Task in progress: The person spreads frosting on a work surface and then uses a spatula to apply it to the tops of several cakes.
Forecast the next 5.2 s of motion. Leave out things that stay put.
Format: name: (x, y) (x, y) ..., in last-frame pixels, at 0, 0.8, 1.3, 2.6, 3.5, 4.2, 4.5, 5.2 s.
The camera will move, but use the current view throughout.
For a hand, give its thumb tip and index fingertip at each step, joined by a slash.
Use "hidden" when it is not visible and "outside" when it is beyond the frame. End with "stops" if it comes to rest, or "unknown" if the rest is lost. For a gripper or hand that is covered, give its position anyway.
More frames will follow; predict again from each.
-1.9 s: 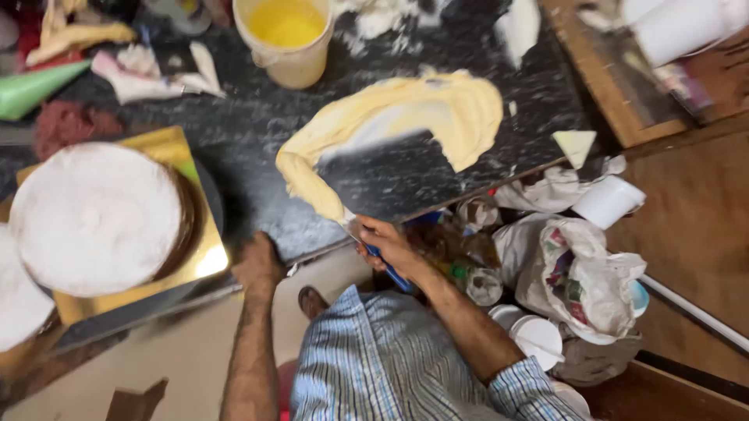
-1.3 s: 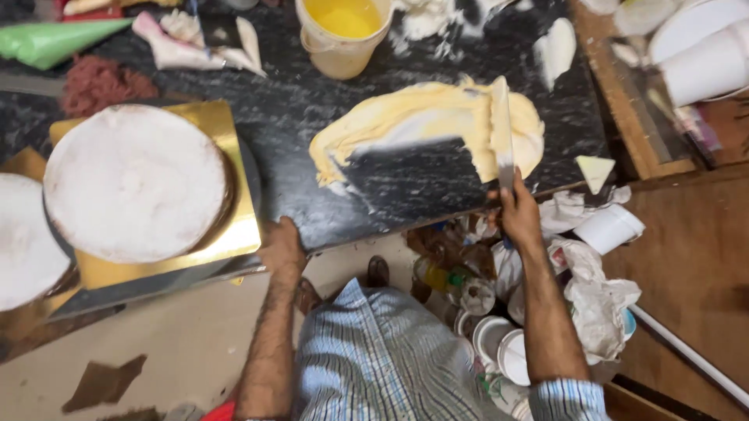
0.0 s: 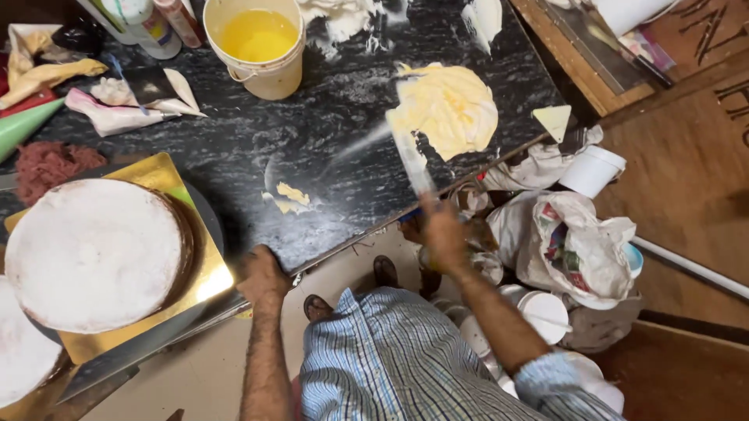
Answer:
blue-handled metal spatula: (420, 184) (497, 9) (459, 6) (443, 193) (450, 198) (400, 210) (476, 184) (468, 139)
plastic bucket of yellow liquid: (258, 44) (258, 44) (258, 44) (258, 47) (271, 56) stops
left hand: (288, 275)/(261, 255) (278, 271)/(262, 249) (296, 273)/(265, 254) (258, 75)/(225, 71) unknown
right hand: (431, 220)/(427, 190) (533, 36)/(512, 16) (478, 13)/outside (454, 222)/(447, 195) (467, 225)/(464, 212) (429, 210)/(422, 199) (493, 203)/(488, 191) (475, 148)/(471, 142)

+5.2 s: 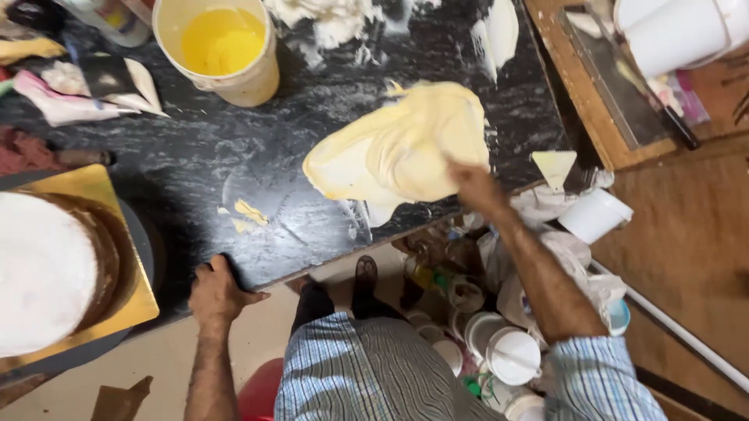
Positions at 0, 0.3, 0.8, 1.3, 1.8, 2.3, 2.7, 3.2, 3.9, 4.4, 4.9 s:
blue-handled metal spatula: (442, 161) (457, 152) (414, 159) (363, 197) (326, 194) (420, 185) (403, 204) (406, 207) (415, 197) (383, 192) (504, 158)
left hand: (267, 295)/(219, 263) (258, 283)/(216, 251) (251, 280)/(210, 248) (252, 282)/(214, 250) (253, 284)/(215, 253) (251, 290)/(212, 259) (252, 295)/(212, 265) (252, 293)/(211, 262) (251, 291)/(213, 259) stops
right hand: (448, 173)/(446, 165) (457, 183)/(449, 166) (404, 184)/(405, 181) (361, 213)/(371, 202) (354, 222)/(353, 211) (426, 223)/(427, 195) (398, 242)/(401, 228) (403, 236)/(399, 210) (405, 252)/(402, 203) (395, 217)/(391, 199) (508, 191)/(516, 166)

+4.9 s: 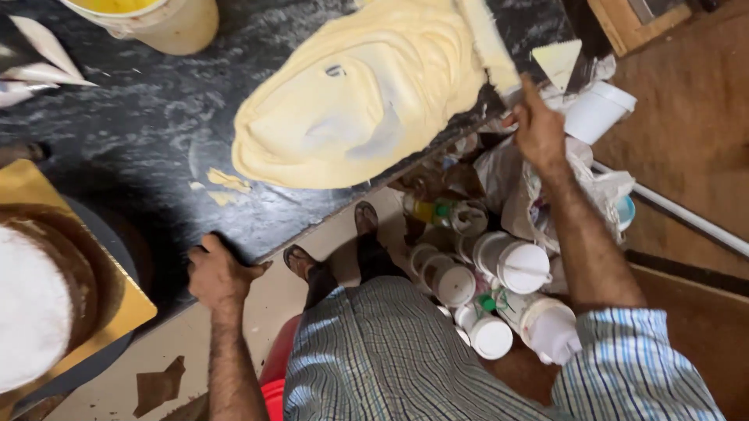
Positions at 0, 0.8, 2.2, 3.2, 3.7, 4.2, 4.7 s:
blue-handled metal spatula: (504, 77) (309, 154) (450, 92) (427, 132) (427, 110) (395, 135) (505, 91)
left hand: (266, 265)/(211, 245) (266, 263)/(217, 236) (270, 260)/(218, 234) (266, 257)/(215, 233) (265, 255)/(214, 231) (263, 257)/(212, 232) (270, 253)/(219, 229)
right hand: (514, 114)/(519, 84) (331, 179)/(328, 152) (444, 145)/(440, 113) (437, 173)/(414, 142) (415, 148)/(419, 135) (406, 163)/(403, 147) (502, 120)/(513, 92)

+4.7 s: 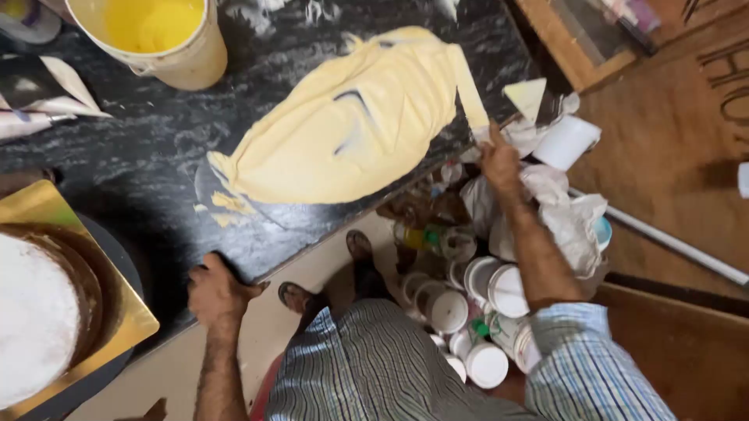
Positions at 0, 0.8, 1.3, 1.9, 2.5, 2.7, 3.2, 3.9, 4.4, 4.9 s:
blue-handled metal spatula: (479, 122) (393, 137) (359, 186) (404, 145) (339, 115) (297, 169) (393, 147) (306, 166) (354, 187) (372, 173)
left hand: (264, 287)/(213, 266) (257, 289)/(203, 267) (253, 293)/(202, 270) (256, 294)/(207, 270) (252, 294)/(200, 272) (250, 295)/(199, 273) (250, 288)/(204, 264) (251, 293)/(207, 272) (251, 283)/(203, 271) (255, 288)/(206, 274)
right hand: (478, 147)/(486, 123) (407, 172)/(401, 148) (374, 204)/(370, 177) (419, 179)/(411, 156) (354, 151)/(353, 110) (327, 192)/(310, 157) (396, 187)/(391, 168) (333, 191)/(321, 159) (377, 215)/(364, 190) (364, 193)/(365, 188)

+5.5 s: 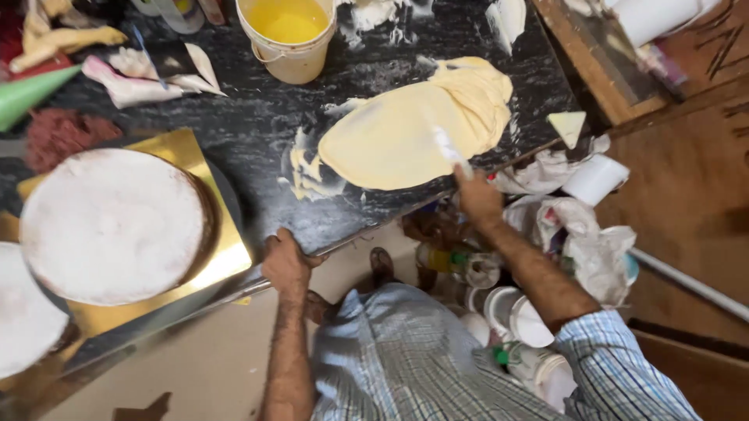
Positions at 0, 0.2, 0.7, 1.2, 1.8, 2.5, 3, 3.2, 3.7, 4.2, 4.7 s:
blue-handled metal spatula: (454, 157) (480, 168) (380, 210) (471, 154) (388, 214) (451, 173) (362, 238) (438, 181) (430, 218) (478, 182) (486, 151)
right hand: (458, 197)/(449, 175) (486, 197)/(481, 171) (399, 227)/(390, 204) (470, 196)/(471, 168) (408, 242)/(403, 219) (456, 198)/(459, 184) (393, 246)/(384, 234) (451, 224)/(449, 202) (459, 228)/(455, 236) (480, 202)/(487, 183) (503, 178)/(494, 158)

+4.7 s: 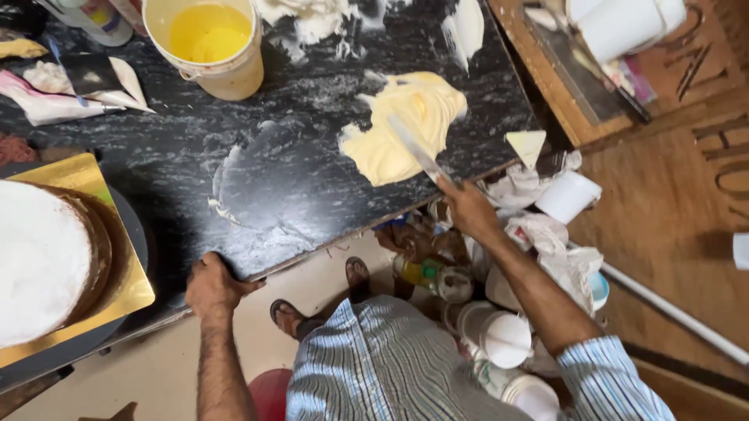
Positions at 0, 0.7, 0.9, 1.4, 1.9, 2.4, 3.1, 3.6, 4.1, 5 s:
blue-handled metal spatula: (429, 166) (436, 175) (442, 158) (387, 190) (417, 164) (370, 176) (396, 185) (368, 200) (304, 228) (346, 258)
large round cake on gold board and turntable: (35, 263) (35, 263) (35, 263) (35, 263) (35, 263) (35, 263) (8, 259) (69, 246) (83, 241) (76, 239)
left hand: (262, 286)/(214, 264) (264, 284)/(217, 265) (264, 282)/(216, 262) (259, 275)/(213, 256) (258, 274)/(216, 255) (259, 275)/(218, 256) outside (29, 347)/(43, 335) (54, 347)/(72, 342) (64, 340)/(80, 326)
right hand: (447, 196)/(437, 174) (466, 193)/(449, 171) (454, 190)/(443, 167) (418, 221)/(402, 193) (413, 202)/(407, 176) (365, 209)/(369, 202) (409, 221)/(402, 188) (392, 230)/(383, 205) (316, 245)/(319, 224) (363, 268)/(357, 257)

